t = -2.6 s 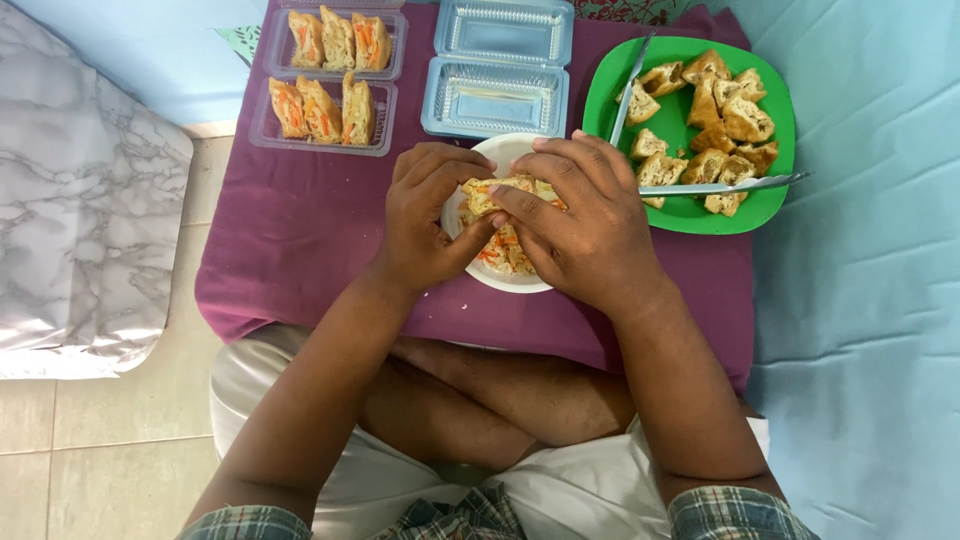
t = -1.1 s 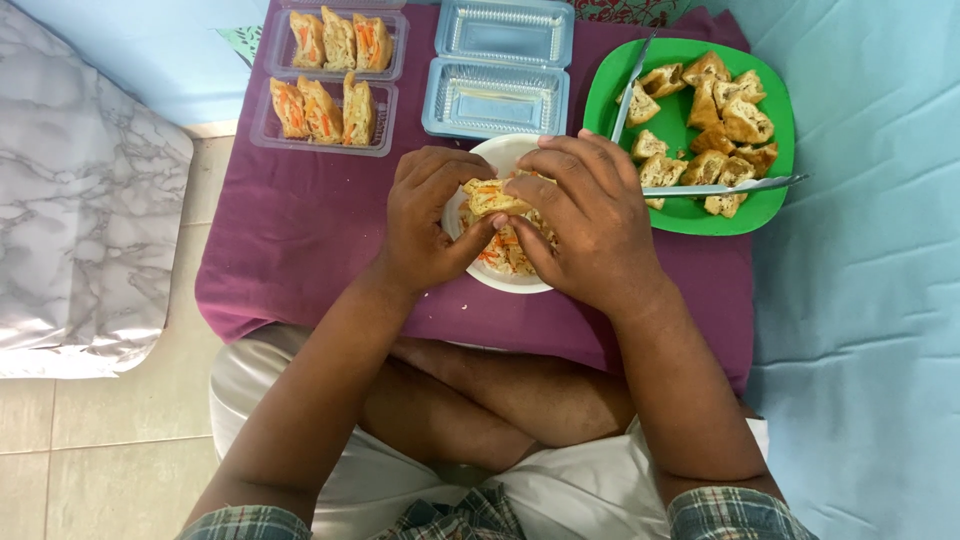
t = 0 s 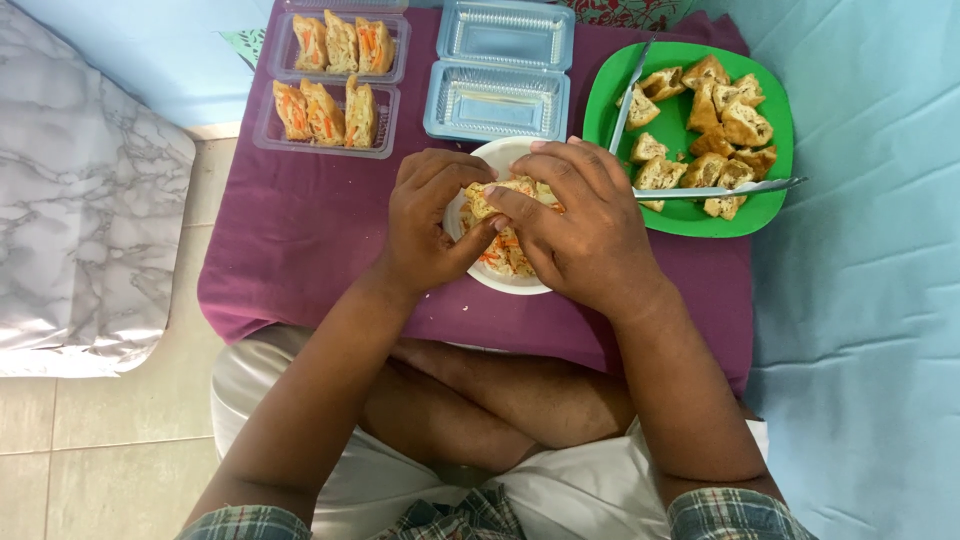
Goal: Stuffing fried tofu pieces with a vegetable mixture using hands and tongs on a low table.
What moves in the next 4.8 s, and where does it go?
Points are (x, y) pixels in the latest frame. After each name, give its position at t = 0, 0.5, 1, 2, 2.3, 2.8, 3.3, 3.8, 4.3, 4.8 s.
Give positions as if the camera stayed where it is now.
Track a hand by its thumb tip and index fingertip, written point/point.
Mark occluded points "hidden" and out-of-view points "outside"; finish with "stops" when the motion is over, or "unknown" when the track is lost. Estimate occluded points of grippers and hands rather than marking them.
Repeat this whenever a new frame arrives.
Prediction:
stuffed fried tofu piece: (504, 197) (504, 200) (503, 199) (501, 199) (498, 199) (495, 198) (496, 196) (479, 181) (475, 196) (511, 223)
left hand: (501, 214)/(493, 183) (500, 217)/(495, 186) (501, 215)/(494, 185) (502, 216)/(492, 186) (504, 214)/(492, 182) (501, 213)/(489, 180) (502, 211)/(490, 179) (483, 195)/(471, 169) (485, 212)/(465, 187) (516, 239)/(501, 203)
right hand: (513, 208)/(490, 196) (516, 210)/(485, 204) (510, 207)/(487, 192) (506, 210)/(493, 198) (505, 212)/(494, 175) (510, 212)/(501, 173) (515, 209)/(505, 163) (550, 197)/(561, 159) (587, 185)/(586, 162) (525, 270)/(526, 230)

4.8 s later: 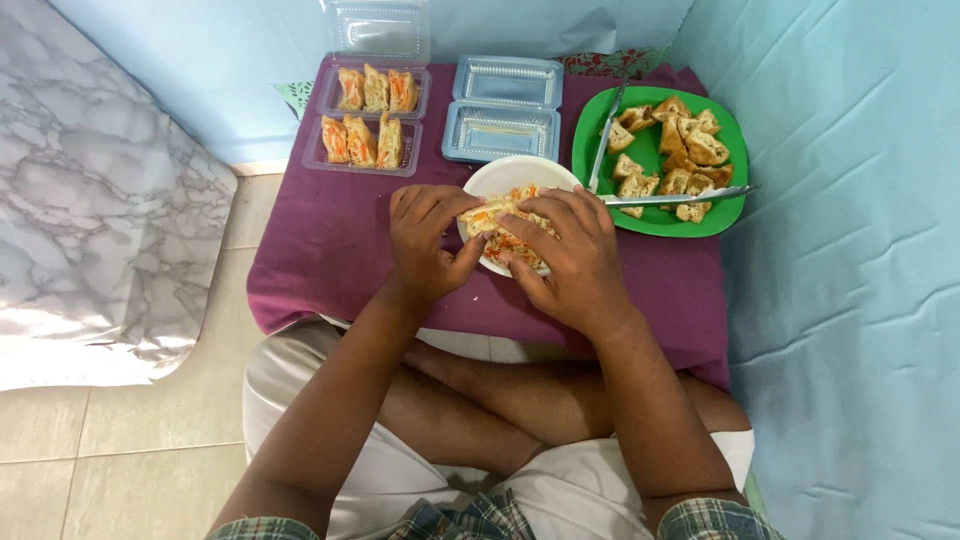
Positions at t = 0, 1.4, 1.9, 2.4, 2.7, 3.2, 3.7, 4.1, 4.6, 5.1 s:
stuffed fried tofu piece: (489, 216) (500, 128) (507, 120) (498, 113) (496, 106) (500, 104) (501, 107) (502, 115) stops
left hand: (493, 230)/(482, 201) (494, 147)/(472, 95) (496, 131)/(496, 106) (501, 144)/(495, 95) (499, 142)/(494, 92) (491, 129)/(494, 86) (479, 122)/(499, 92) (476, 118)/(504, 106) (476, 115)/(505, 118) (473, 113)/(500, 123)
right hand: (500, 254)/(500, 220) (508, 166)/(521, 124) (514, 152)/(528, 133) (515, 150)/(524, 102) (520, 147)/(528, 98) (522, 150)/(526, 99) (539, 124)/(522, 85) (542, 121)/(523, 87) stops

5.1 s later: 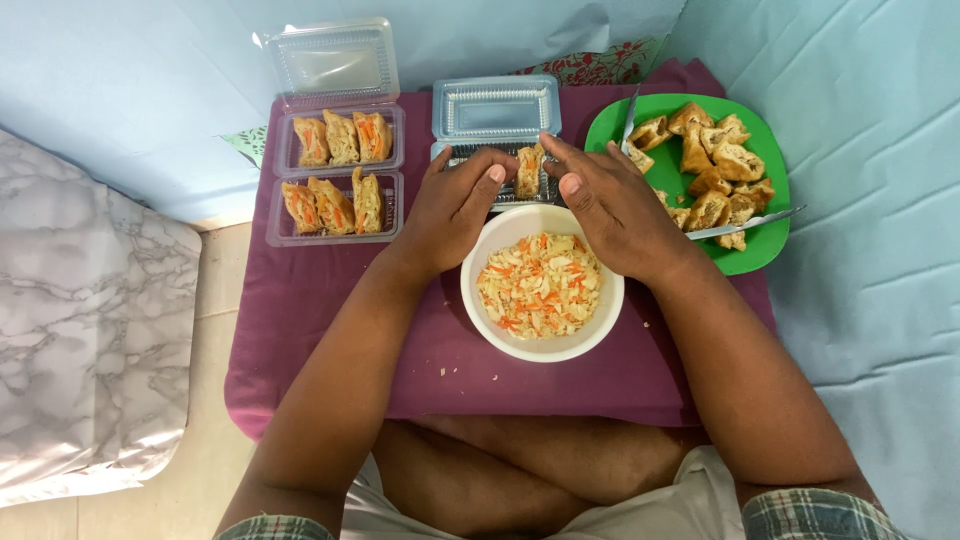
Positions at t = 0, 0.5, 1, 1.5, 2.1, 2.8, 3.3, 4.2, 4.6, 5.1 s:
stuffed fried tofu piece: (528, 172) (551, 166) stops
plain fried tofu piece: hidden hidden (694, 197) (694, 197) (694, 197) (694, 197) (694, 197) (694, 197) (693, 191) (698, 178)
left hand: (492, 166)/(520, 169) (487, 164)/(514, 160) (528, 203)/(514, 91) (653, 343)/(602, 218) (611, 322)/(566, 233) (609, 334)/(573, 239) (657, 341)/(653, 237) (646, 215)/(662, 186) (647, 213)/(645, 195) (636, 209)/(647, 174)
right hand: (574, 174)/(543, 134) (580, 165)/(554, 115) (612, 256)/(557, 114) (658, 380)/(594, 256) (678, 324)/(617, 226) (646, 385)/(629, 262) (627, 255)/(637, 173) (690, 238)/(684, 186) (685, 243)/(678, 197) (698, 229)/(699, 184)

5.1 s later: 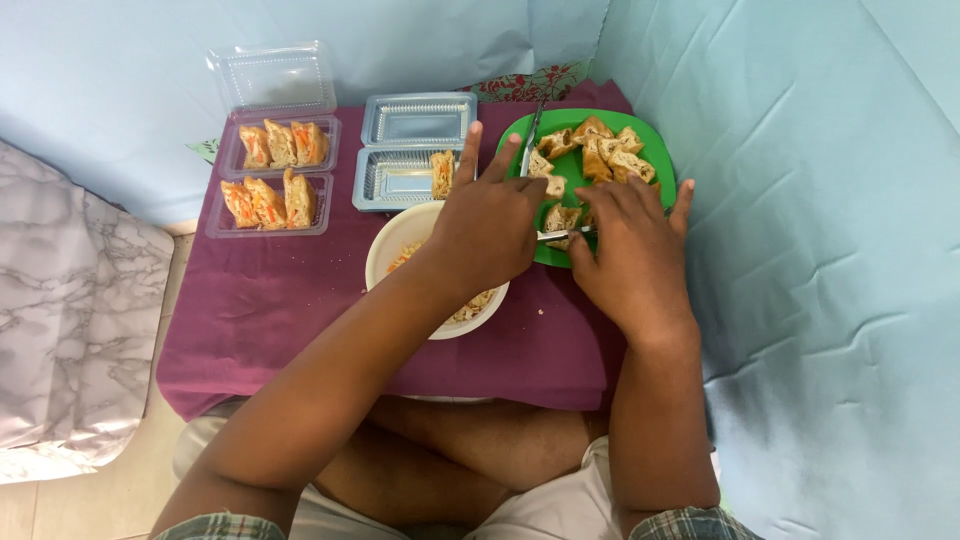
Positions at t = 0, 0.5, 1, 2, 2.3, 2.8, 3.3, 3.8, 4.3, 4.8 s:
plain fried tofu piece: (550, 186) (547, 222) (493, 262) (375, 259) (359, 266) (344, 260) (339, 259) (341, 264) (350, 261) (335, 263)
metal tongs: (562, 234) (562, 234) (562, 234) (528, 188) (535, 205) (578, 228) (504, 260) (478, 261) (480, 253) (491, 252)
left hand: (526, 217)/(540, 184) (508, 233)/(530, 213) (499, 276)/(493, 224) (405, 267)/(379, 247) (398, 267)/(370, 248) (385, 264)/(351, 245) (384, 261)/(358, 247) (390, 264)/(365, 249) (395, 264)/(373, 245) (397, 266)/(372, 241)
right hand: (578, 237)/(581, 193) (541, 236)/(558, 185) (511, 265)/(510, 225) (562, 236)/(521, 222) (565, 223)/(565, 217) (632, 314)/(674, 290) (526, 281)/(549, 276) (478, 264)/(509, 233) (480, 271)/(527, 175) (490, 306)/(499, 187)

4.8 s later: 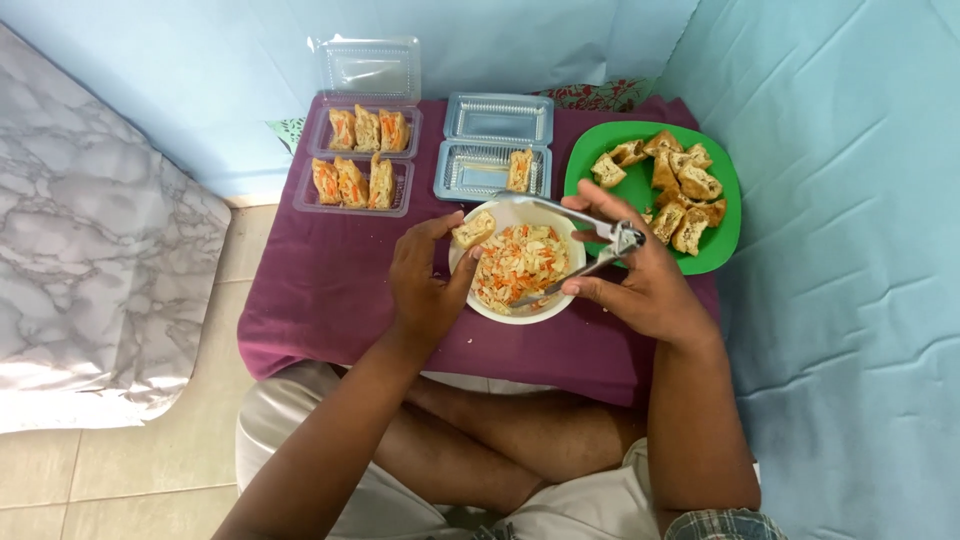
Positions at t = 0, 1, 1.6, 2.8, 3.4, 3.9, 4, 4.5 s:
plain fried tofu piece: (474, 229) (465, 231) (470, 221) (470, 215) (452, 196) (459, 201) (463, 205) (464, 211)
metal tongs: (578, 240) (527, 246) (572, 223) (624, 231) (605, 242) (604, 238) (591, 248) (594, 243)
left hand: (476, 247)/(459, 221) (467, 251)/(453, 223) (475, 235)/(467, 209) (465, 227)/(464, 196) (445, 206)/(451, 169) (450, 217)/(459, 183) (452, 221)/(463, 189) (452, 225)/(469, 195)
right hand: (563, 290)/(587, 183) (510, 300)/(508, 197) (534, 274)/(551, 202) (593, 275)/(612, 214) (570, 300)/(584, 226) (568, 286)/(593, 228) (558, 302)/(572, 233) (561, 286)/(582, 234)

